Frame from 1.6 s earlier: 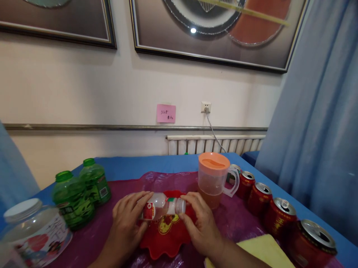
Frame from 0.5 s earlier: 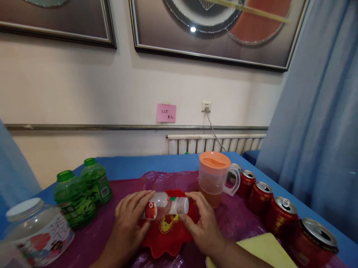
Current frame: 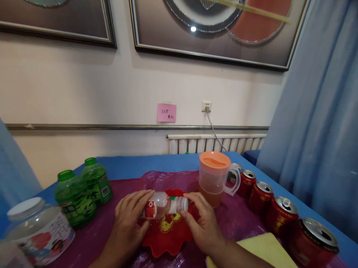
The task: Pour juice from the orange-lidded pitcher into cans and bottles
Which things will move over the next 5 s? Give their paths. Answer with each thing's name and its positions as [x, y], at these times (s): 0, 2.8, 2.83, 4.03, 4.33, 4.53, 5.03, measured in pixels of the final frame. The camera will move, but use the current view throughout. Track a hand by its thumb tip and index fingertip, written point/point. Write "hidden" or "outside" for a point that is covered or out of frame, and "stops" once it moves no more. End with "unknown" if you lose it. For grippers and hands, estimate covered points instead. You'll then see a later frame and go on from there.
orange-lidded pitcher: [214, 179] hidden hidden [208, 172] [208, 170] stops
left hand: [146, 215]/[153, 194] [161, 219]/[156, 197] [160, 219]/[156, 197] [163, 226]/[159, 200] stops

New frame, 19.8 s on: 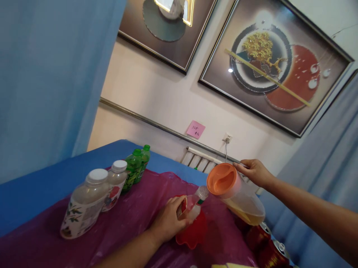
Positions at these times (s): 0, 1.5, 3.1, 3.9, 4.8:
white bottle cap: hidden outside outside outside [215, 191]
orange-lidded pitcher: [236, 194] [235, 194] hidden [238, 205] [238, 205]
left hand: [188, 222]/[189, 200] [188, 223]/[189, 201] [190, 215]/[186, 196] [192, 215]/[187, 195] [187, 222]/[187, 197]

